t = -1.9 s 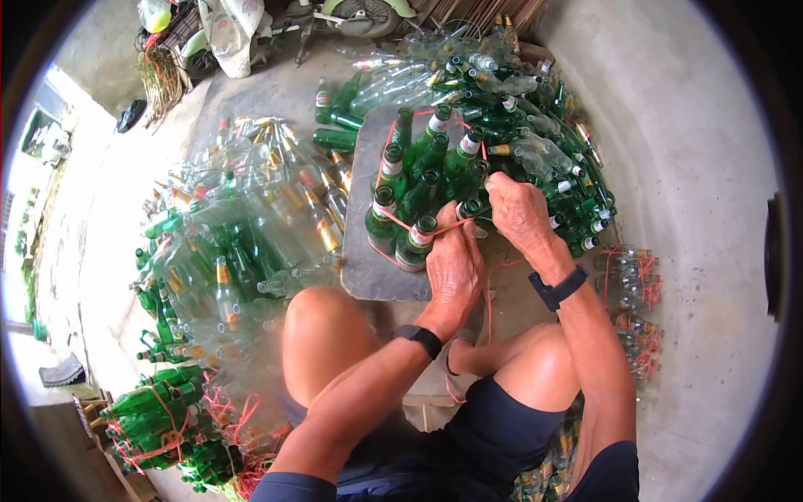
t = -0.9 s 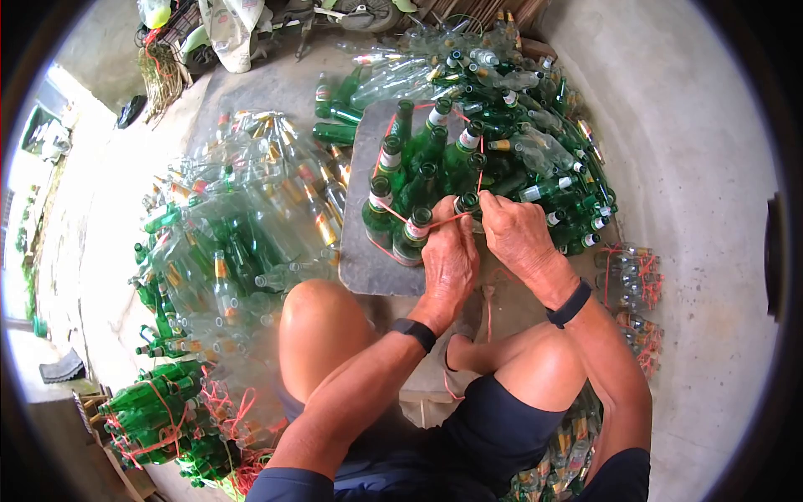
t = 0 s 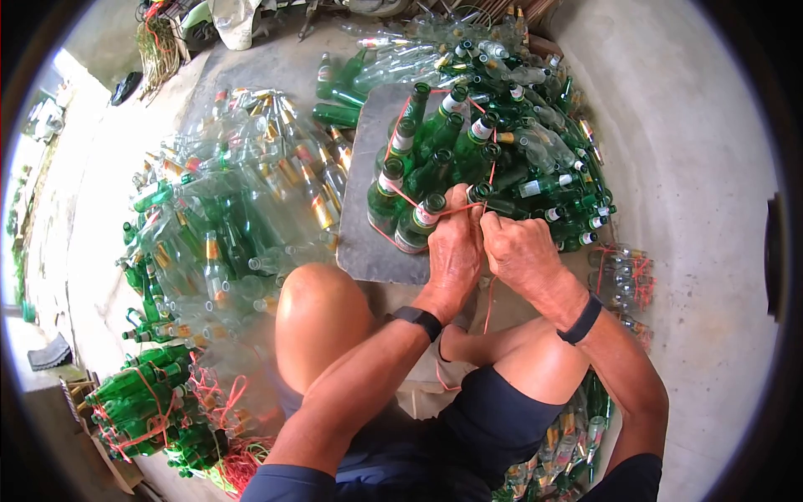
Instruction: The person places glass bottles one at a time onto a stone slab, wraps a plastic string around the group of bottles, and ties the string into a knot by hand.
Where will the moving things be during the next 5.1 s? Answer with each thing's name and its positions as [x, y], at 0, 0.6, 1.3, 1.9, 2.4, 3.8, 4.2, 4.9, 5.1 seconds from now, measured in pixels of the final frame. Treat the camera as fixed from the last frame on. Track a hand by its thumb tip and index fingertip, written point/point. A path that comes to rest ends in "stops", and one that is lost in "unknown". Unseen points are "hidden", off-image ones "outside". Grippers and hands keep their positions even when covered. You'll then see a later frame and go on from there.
left hand: [479, 207]/[474, 195] [480, 221]/[474, 199] [476, 207]/[471, 202] [478, 206]/[473, 213] [476, 207]/[473, 208] [480, 225]/[484, 237] [473, 224]/[479, 245] [461, 229]/[457, 238] [460, 228]/[452, 241]
right hand: [492, 234]/[494, 231] [483, 229]/[483, 224] [472, 178]/[477, 178] [473, 170]/[483, 171] [495, 178]/[500, 179] [490, 263]/[490, 260] [486, 273]/[487, 273] [460, 299]/[476, 291] [470, 281]/[476, 279]

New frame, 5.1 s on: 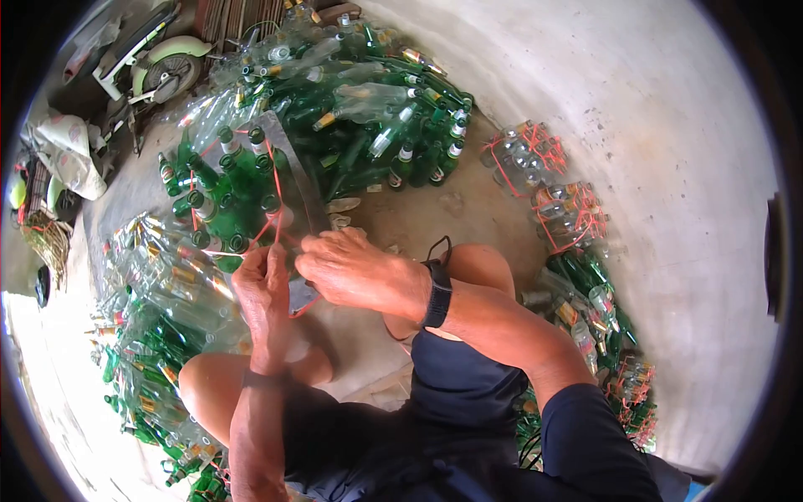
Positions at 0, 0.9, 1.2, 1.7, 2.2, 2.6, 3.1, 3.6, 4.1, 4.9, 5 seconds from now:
red plastic string: [271, 223] [257, 240] [253, 250] [251, 251] [256, 238] [255, 234] [258, 229] [259, 238] stops
left hand: [275, 245]/[282, 257] [268, 248]/[266, 261] [260, 248]/[263, 262] [260, 251]/[266, 257] [258, 248]/[278, 254] [260, 243]/[291, 248] [265, 235]/[298, 244] [264, 233]/[295, 240] [264, 232]/[294, 241] [263, 242]/[293, 253] [263, 242]/[292, 255]
right hand: [318, 279]/[322, 274] [254, 209]/[248, 214] [259, 227]/[264, 230] [265, 226]/[263, 234] [243, 213]/[240, 208] [241, 194]/[237, 182] [249, 188]/[236, 172] [242, 203]/[218, 199] [233, 201]/[213, 197] [237, 209]/[223, 200] [236, 208]/[222, 200]

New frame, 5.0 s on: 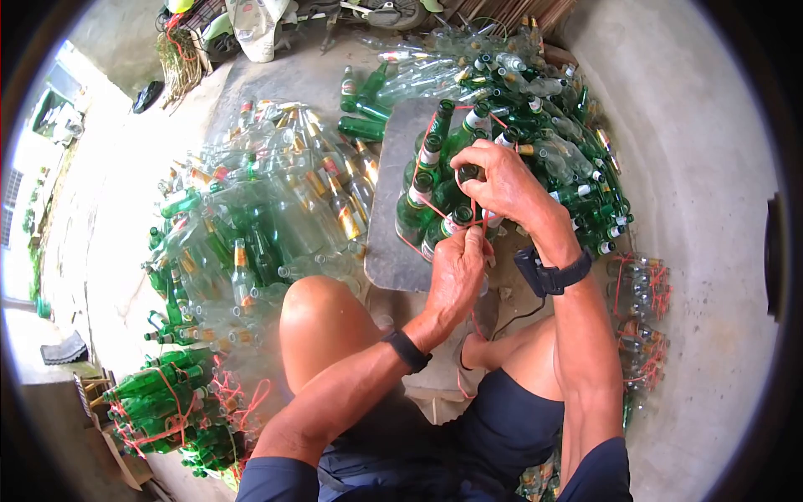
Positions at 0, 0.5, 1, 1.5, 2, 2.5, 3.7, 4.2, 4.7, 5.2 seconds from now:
red plastic string: [474, 220] [478, 223] [472, 220] [476, 217] [476, 213] [476, 209] [472, 199] stops
left hand: [475, 227]/[487, 255] [484, 238]/[492, 265] [472, 239]/[479, 252] [474, 245]/[480, 255] [474, 253]/[475, 259] [467, 235]/[469, 237] [439, 186]/[436, 187] [434, 201]/[431, 204] [436, 201]/[438, 200] [435, 214]/[435, 211]
right hand: [468, 181]/[458, 164] [481, 185]/[463, 152] [493, 216]/[479, 165] [491, 210]/[481, 166] [484, 208]/[477, 162] [485, 212]/[479, 163] [489, 206]/[477, 164] stops

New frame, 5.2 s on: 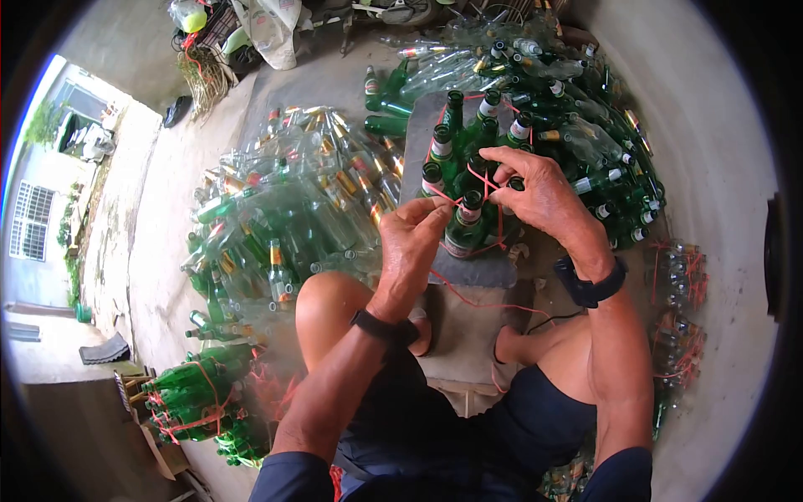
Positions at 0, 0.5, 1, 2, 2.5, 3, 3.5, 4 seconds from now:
red plastic string: [486, 190] [485, 189] [457, 198] [461, 199] [454, 198] [453, 194] [455, 195] [468, 186]
right hand: [500, 192]/[485, 151] [498, 195]/[485, 152] [423, 208]/[405, 190] [332, 324]/[326, 314] [478, 189]/[461, 193] [480, 199]/[464, 197] [478, 189]/[467, 188] [488, 171]/[492, 163]

